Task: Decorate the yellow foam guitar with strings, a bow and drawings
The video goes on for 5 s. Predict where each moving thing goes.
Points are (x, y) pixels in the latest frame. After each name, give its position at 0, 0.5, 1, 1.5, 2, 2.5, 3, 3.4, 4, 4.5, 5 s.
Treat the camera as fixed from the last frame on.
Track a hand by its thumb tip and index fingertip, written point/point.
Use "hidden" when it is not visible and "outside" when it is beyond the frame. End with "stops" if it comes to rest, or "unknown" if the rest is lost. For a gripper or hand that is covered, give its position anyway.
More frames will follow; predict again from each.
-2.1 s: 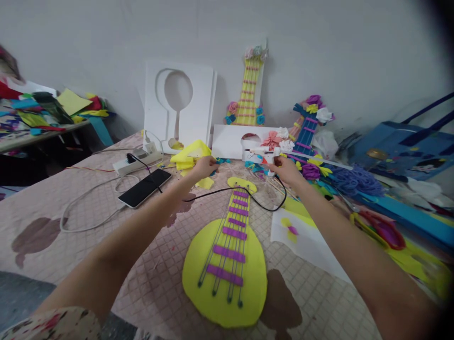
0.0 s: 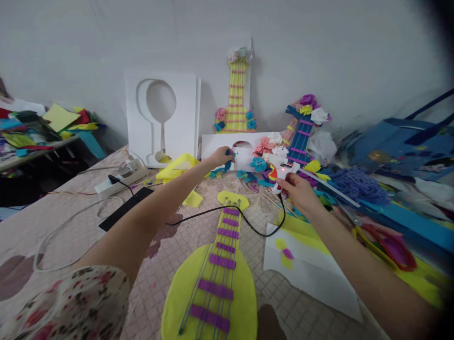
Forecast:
teal crepe paper scraps: (224, 164) (226, 167) (228, 169) (215, 174) (219, 174) (235, 192) (241, 191) (238, 187) (232, 186) (228, 186) hidden
left hand: (232, 157)/(233, 157) (252, 184)/(253, 172) (234, 166)/(233, 163) (218, 168)/(222, 168) (226, 172)/(228, 171) (256, 189)/(257, 180) (261, 183)/(261, 177) (254, 178)/(253, 174) (267, 185)/(260, 175) (246, 171)/(244, 167) (259, 181)/(253, 174)

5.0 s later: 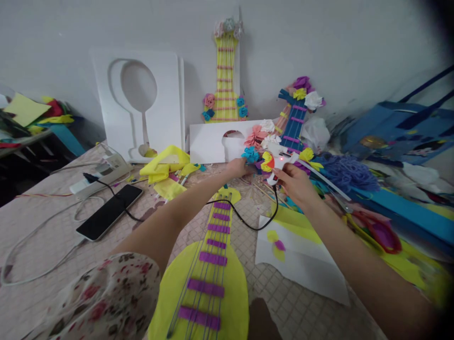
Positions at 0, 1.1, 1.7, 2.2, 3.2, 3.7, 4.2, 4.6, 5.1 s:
white hot glue gun: (275, 164) (267, 164) (243, 159) (229, 167) stops
teal crepe paper scraps: hidden (206, 184) (176, 175) (177, 171) (170, 171) (172, 175) (202, 178) (214, 208) (204, 198)
left hand: (251, 173)/(245, 166) (227, 168)/(224, 165) (203, 168)/(201, 162) (204, 172)/(202, 166) (176, 150)/(172, 152) (172, 134)/(168, 139) (203, 174)/(210, 174) (215, 204)/(222, 202) (206, 181)/(204, 189)
right hand: (273, 170)/(274, 170) (264, 170)/(267, 171) (244, 165)/(247, 164) (235, 175)/(237, 174) (236, 176)/(237, 172) (172, 195)/(178, 170) (199, 169)/(190, 174) (226, 192)/(207, 201) (233, 195)/(222, 197)

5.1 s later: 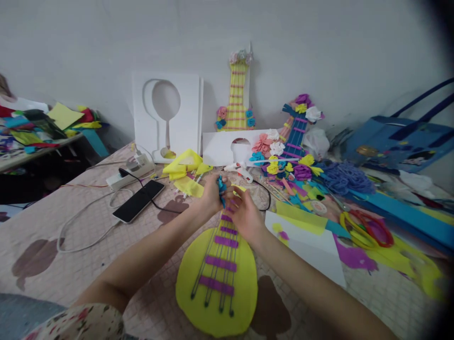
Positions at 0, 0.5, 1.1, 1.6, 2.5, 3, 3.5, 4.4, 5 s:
teal crepe paper scraps: (221, 189) (240, 209) hidden hidden hidden hidden hidden hidden hidden
left hand: (222, 176)/(222, 181) (240, 190)/(251, 184) (259, 209)/(260, 187) (220, 197)/(226, 195) (217, 201)/(223, 201) (215, 200)/(221, 201) (217, 204)/(222, 205) (219, 207)/(225, 207) (218, 208)/(224, 208)
right hand: (246, 188)/(236, 189) (252, 188)/(242, 185) (263, 188)/(250, 193) (268, 180)/(274, 173) (286, 176)/(283, 177) (263, 178)/(264, 173) unknown

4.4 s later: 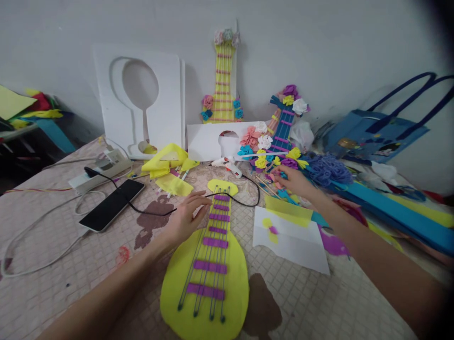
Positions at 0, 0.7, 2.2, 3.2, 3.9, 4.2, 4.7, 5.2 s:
left hand: (206, 208)/(213, 207) (205, 208)/(212, 208) (195, 203)/(199, 202) (191, 202)/(191, 199) (201, 225)/(201, 225) (197, 230)/(197, 228) (197, 229)/(197, 228) (199, 232)/(201, 226)
right hand: (273, 178)/(270, 179) (287, 158)/(287, 166) (372, 162)/(375, 159) (317, 225)/(316, 229) (244, 256)/(241, 252) (256, 301)/(236, 254) (247, 291)/(233, 252) (248, 291)/(232, 254)

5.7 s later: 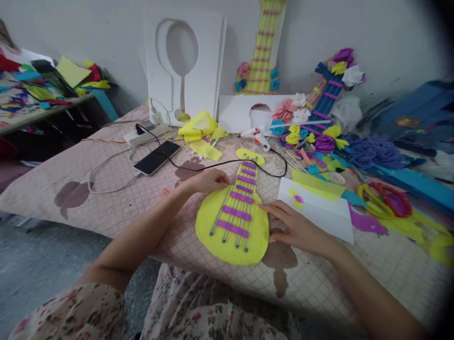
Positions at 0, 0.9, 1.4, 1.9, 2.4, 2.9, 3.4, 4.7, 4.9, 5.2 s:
left hand: (227, 187)/(229, 189) (227, 179)/(227, 182) (231, 176)/(240, 174) (229, 177)/(236, 174) (238, 149)/(242, 149) (241, 154)/(245, 153) (243, 156)/(242, 154) (242, 152)/(239, 155) unknown
right hand: (270, 236)/(258, 207) (273, 213)/(265, 204) (276, 210)/(269, 211) (275, 210)/(268, 211) (263, 157)/(259, 158) (258, 158)/(256, 160) (257, 156)/(256, 159) (257, 154)/(259, 157) (256, 153)/(258, 157) (257, 158)/(257, 156)

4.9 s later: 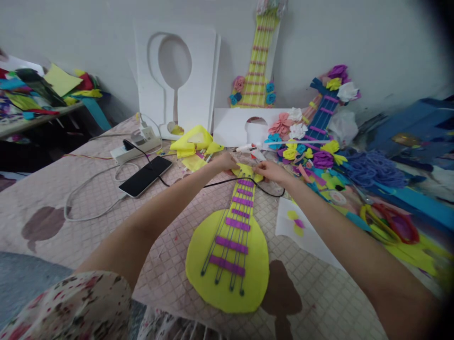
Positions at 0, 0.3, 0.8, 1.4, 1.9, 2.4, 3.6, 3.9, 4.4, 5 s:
right hand: (253, 169)/(255, 173) (254, 175)/(253, 173) (260, 172)/(256, 172) (255, 169)/(253, 169) (255, 172)/(254, 169) (256, 170)/(254, 169) (257, 176)/(254, 169) (257, 176)/(255, 169) (256, 176)/(255, 170) (258, 179)/(256, 170)

